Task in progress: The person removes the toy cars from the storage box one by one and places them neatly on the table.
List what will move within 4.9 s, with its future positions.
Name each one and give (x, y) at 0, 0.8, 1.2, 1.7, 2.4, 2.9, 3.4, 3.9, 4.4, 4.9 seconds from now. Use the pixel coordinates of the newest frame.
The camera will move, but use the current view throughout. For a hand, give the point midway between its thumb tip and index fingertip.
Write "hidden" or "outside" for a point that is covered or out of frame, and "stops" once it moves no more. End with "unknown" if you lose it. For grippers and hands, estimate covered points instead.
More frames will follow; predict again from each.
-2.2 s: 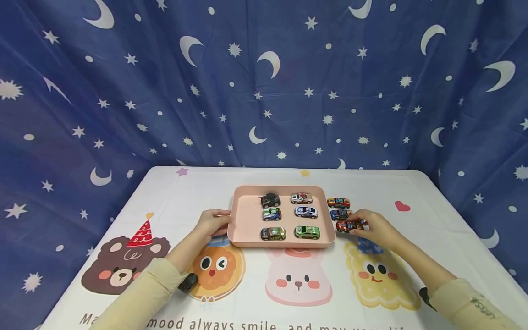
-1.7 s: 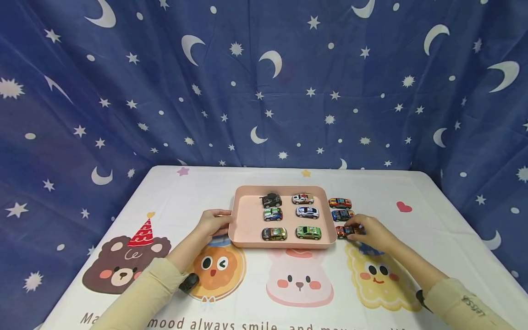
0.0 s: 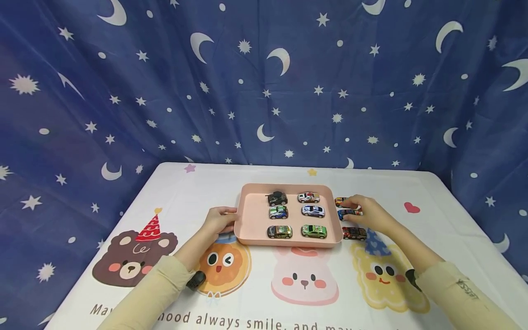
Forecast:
right hand: (342, 211) (316, 193) (299, 186) unknown

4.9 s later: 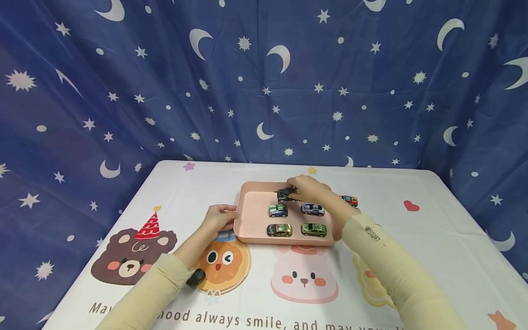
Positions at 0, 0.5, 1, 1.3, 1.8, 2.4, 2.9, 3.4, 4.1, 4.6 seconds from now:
black toy off-road car: (286, 193) (295, 194) (308, 192) (320, 190) (337, 191) (354, 194) (366, 197) (370, 199) (374, 202) (374, 202)
right hand: (287, 195) (296, 196) (307, 192) (318, 190) (335, 191) (354, 193) (366, 196) (369, 198) (375, 200) (374, 199)

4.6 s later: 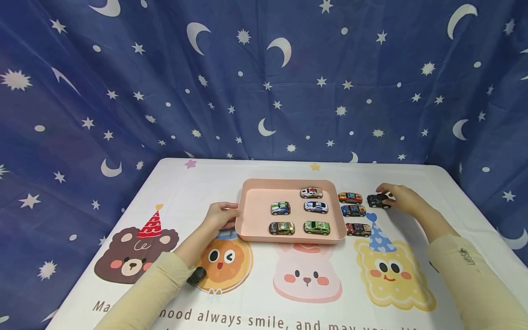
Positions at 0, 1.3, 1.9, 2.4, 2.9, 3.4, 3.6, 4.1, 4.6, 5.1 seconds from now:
right hand: (379, 197) (352, 191) (331, 191) (303, 198) (283, 200) (280, 206) (281, 208) (279, 209) (279, 206) (284, 202)

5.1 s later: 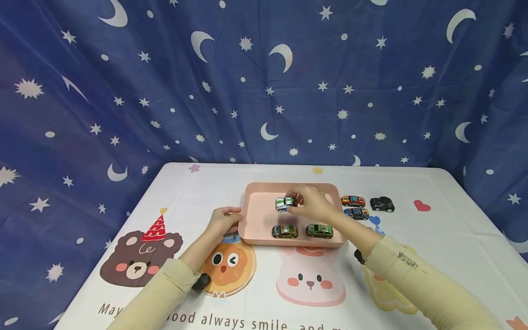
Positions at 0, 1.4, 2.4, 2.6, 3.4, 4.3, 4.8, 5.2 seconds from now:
green, white and blue toy car: (286, 203) (344, 207) (380, 214) (383, 216) stops
right hand: (286, 205) (345, 208) (381, 215) (385, 217) (385, 217) (386, 212) (376, 210) (361, 204)

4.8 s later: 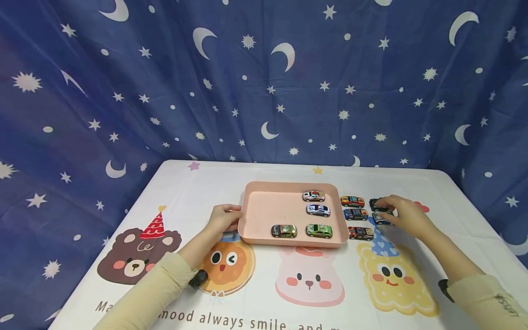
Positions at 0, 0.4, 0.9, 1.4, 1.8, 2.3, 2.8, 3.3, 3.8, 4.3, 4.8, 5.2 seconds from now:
gold and green toy car: (285, 231) (285, 231) (285, 231) (285, 231) (285, 231) (285, 231) (285, 231) (284, 231) (284, 230) (284, 228) (297, 225) (310, 224)
right hand: (375, 211) (361, 204) (340, 205) (322, 204) (308, 210) (293, 216) (283, 223) (280, 227) (281, 232) (283, 230) (296, 227) (308, 226)

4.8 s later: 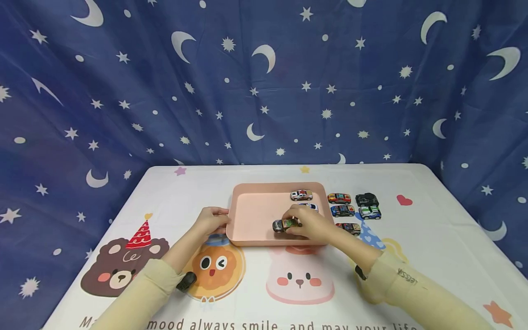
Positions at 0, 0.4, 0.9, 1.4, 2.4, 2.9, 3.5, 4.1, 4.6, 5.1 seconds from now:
gold and green toy car: (285, 225) (297, 223) (314, 223) (332, 217) (364, 218) (374, 222) (375, 225) stops
right hand: (283, 227) (295, 225) (314, 223) (330, 220) (361, 220) (372, 225) (375, 229) (374, 228) (375, 228) (369, 219)

